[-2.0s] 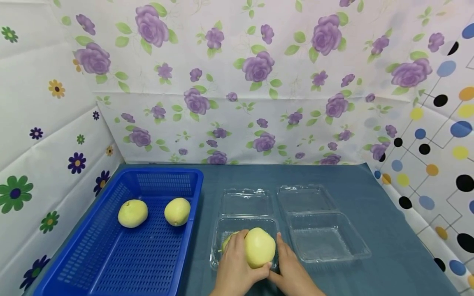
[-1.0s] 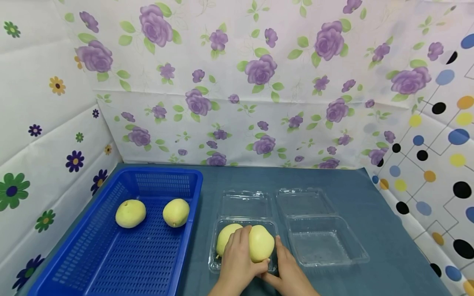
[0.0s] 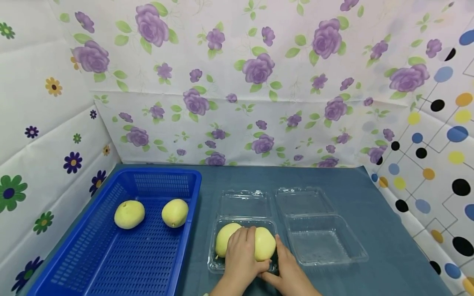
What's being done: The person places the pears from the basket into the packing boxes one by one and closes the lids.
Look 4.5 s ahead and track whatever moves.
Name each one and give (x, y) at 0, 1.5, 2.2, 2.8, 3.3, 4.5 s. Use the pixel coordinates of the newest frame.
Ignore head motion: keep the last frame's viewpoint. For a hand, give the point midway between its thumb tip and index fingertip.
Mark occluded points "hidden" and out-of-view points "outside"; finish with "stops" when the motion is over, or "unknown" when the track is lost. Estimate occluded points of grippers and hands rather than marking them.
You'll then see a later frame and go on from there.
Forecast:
pale yellow pear: (263, 244) (263, 248) (259, 253) stops
left hand: (259, 241) (260, 246) (252, 231) (225, 215) (220, 211) (222, 208)
right hand: (263, 248) (263, 249) (264, 247) (261, 232) (262, 221) (260, 217)

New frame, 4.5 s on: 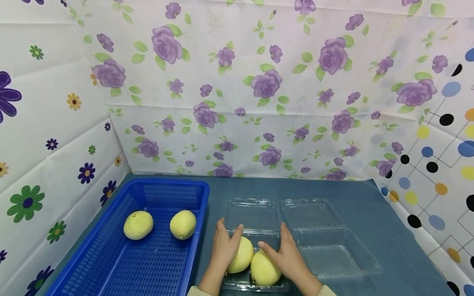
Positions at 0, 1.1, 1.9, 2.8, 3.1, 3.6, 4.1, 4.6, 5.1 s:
clear plastic clamshell box: (252, 238) (252, 234) (255, 237) (256, 246) (256, 251) (256, 254) stops
left hand: (230, 219) (228, 216) (229, 213) (223, 218) (223, 220) (223, 222) (222, 226) (219, 236) (221, 251)
right hand: (268, 229) (272, 226) (276, 219) (282, 220) (285, 224) (284, 231) (284, 234) (287, 239) (289, 247)

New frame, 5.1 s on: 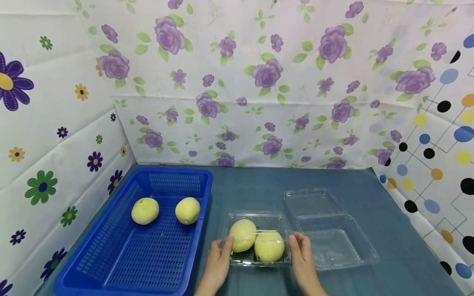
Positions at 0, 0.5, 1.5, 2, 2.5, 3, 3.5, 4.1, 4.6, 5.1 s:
pale yellow pear: (269, 246) (269, 246) (269, 246) (269, 246) (269, 246) (269, 246) (269, 245) (265, 242) (259, 238) (256, 236)
pale yellow pear: (242, 235) (242, 235) (242, 235) (242, 235) (242, 235) (242, 235) (242, 234) (239, 231) (234, 228) (231, 225)
clear plastic clamshell box: (257, 238) (258, 239) (257, 239) (257, 239) (257, 239) (257, 239) (257, 239) (253, 237) (247, 232) (244, 230)
left hand: (224, 234) (228, 242) (228, 248) (226, 250) (227, 255) (228, 257) (228, 259) (224, 253) (218, 249) (215, 244)
right hand: (289, 231) (288, 238) (285, 246) (286, 247) (286, 250) (283, 259) (282, 259) (277, 256) (270, 251) (267, 250)

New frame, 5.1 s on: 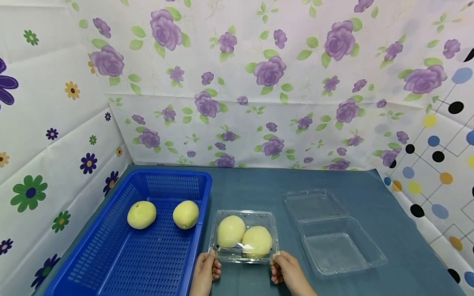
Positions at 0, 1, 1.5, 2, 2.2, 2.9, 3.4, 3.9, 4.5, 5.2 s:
left hand: (214, 250) (227, 260) (230, 251) (226, 241) (224, 238) (220, 225) (221, 219) (219, 215) (209, 206) (195, 199)
right hand: (268, 256) (267, 263) (268, 268) (273, 269) (275, 267) (281, 263) (286, 260) (294, 252) (301, 245) (315, 241)

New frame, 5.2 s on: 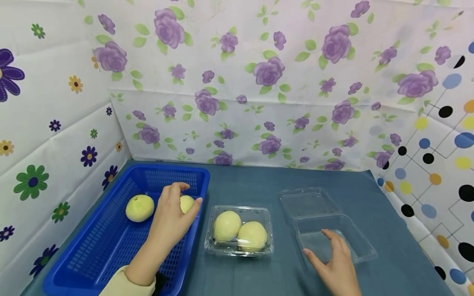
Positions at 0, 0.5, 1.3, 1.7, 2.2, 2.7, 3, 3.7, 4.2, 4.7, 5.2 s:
left hand: (194, 193) (189, 189) (185, 190) (185, 191) (186, 194) (186, 197) (185, 200) (185, 205) (182, 205) stops
right hand: (309, 236) (316, 232) (329, 232) (334, 234) (339, 238) (344, 242) (346, 244) (350, 250) (348, 252) (344, 252) (340, 251)

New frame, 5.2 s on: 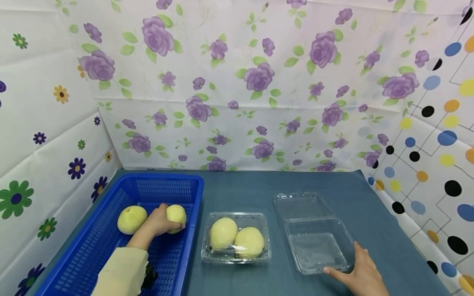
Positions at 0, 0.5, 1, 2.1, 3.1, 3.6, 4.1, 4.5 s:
pale yellow pear: (175, 218) (174, 218) (174, 218) (173, 207) (179, 196) (191, 198) (201, 199) (207, 202)
left hand: (174, 214) (174, 215) (172, 215) (171, 202) (177, 192) (189, 193) (199, 195) (205, 198)

